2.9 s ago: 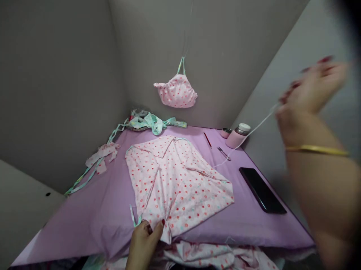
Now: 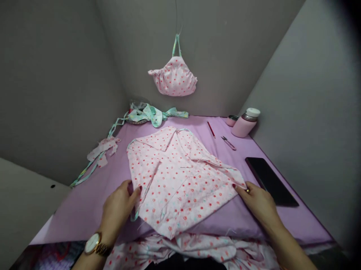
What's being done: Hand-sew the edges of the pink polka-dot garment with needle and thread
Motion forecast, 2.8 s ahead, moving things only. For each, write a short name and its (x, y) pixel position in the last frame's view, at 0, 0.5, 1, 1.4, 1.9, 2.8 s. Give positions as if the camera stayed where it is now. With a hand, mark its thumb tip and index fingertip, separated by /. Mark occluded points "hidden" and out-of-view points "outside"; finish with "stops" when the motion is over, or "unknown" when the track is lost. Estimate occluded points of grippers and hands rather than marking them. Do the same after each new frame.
sewing needle with white thread: hidden (187, 168) (184, 168) (189, 162) (183, 175) (157, 146)
left hand: (137, 186)/(132, 187) (142, 193)/(136, 180) (183, 230)/(187, 217) (179, 222)/(184, 210) (182, 180)/(187, 182) (156, 147)/(158, 150)
right hand: (236, 185)/(243, 194) (241, 180)/(245, 183) (188, 166)/(187, 169) (193, 162)/(192, 166) (184, 171)/(187, 176) unknown

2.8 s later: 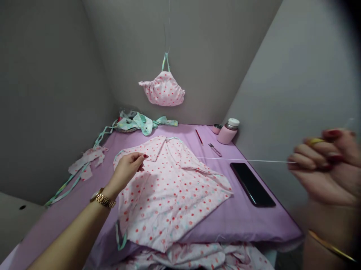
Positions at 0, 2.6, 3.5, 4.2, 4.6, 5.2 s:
pink polka-dot garment with folded corners: (167, 191) (167, 191) (167, 186) stops
sewing needle with white thread: (148, 156) (172, 188) (156, 218) (153, 230) stops
left hand: (146, 157)/(149, 159) (144, 253)/(143, 269) (145, 224)/(145, 238) (147, 225)/(148, 238) (147, 225)/(147, 241) (149, 226)/(148, 241)

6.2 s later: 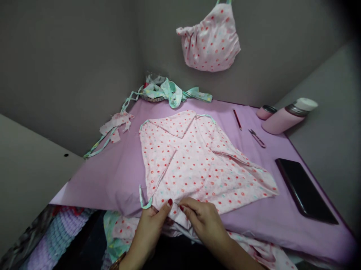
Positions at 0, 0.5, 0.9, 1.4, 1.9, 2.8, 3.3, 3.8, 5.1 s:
left hand: (174, 201)/(175, 211) (171, 200)/(172, 204) (173, 202)/(172, 207) (170, 200)/(170, 212) (173, 201)/(174, 206) (169, 200)/(168, 205) stops

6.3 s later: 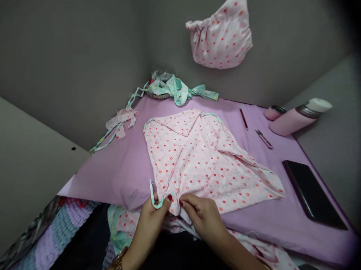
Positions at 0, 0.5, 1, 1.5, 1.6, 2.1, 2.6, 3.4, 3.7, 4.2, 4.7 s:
left hand: (172, 196)/(172, 195) (172, 195)/(172, 200) (176, 201)/(172, 203) (171, 194)/(170, 200) (171, 194)/(171, 199) (173, 198)/(173, 205) (172, 196)/(173, 203) (167, 191)/(168, 201) (170, 194)/(170, 200) (170, 194)/(170, 199) (175, 198)/(173, 202)

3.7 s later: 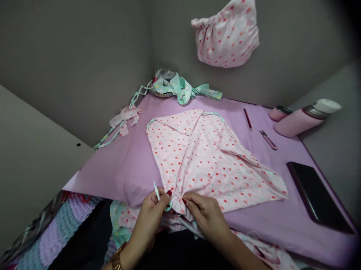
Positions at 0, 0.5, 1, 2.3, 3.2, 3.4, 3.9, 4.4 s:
sewing needle with white thread: (181, 199) (182, 200) (180, 199) (181, 199) (184, 197) (181, 196) (170, 192) (164, 192)
left hand: (173, 192)/(172, 197) (173, 192)/(173, 197) (177, 196)/(175, 200) (177, 194)/(178, 202) (178, 196)/(177, 201) (178, 195)/(176, 202) (175, 196)/(171, 201) (172, 193)/(169, 200)
right hand: (186, 201)/(179, 205) (187, 203)/(178, 206) (185, 202)/(178, 207) (186, 202)/(176, 204) (187, 198)/(185, 198) (185, 198)/(181, 197) (173, 193)/(171, 197) (171, 194)/(167, 199)

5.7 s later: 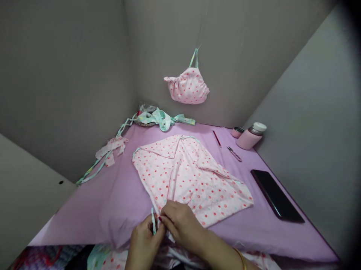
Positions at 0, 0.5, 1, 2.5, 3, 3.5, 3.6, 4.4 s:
pink polka-dot garment with folded corners: (186, 181) (185, 185) (186, 185) (180, 184) (181, 184) (188, 186) (193, 187) (194, 192)
sewing needle with white thread: (160, 214) (171, 181) hidden (193, 150) hidden hidden hidden hidden
left hand: (164, 220)/(164, 229) (165, 221)/(162, 231) (164, 221)/(157, 231) (165, 221)/(156, 235) (163, 218)/(154, 232) (166, 219)/(158, 231) (167, 220)/(158, 232) (164, 215)/(155, 230)
right hand: (163, 218)/(162, 222) (183, 174)/(182, 180) unknown

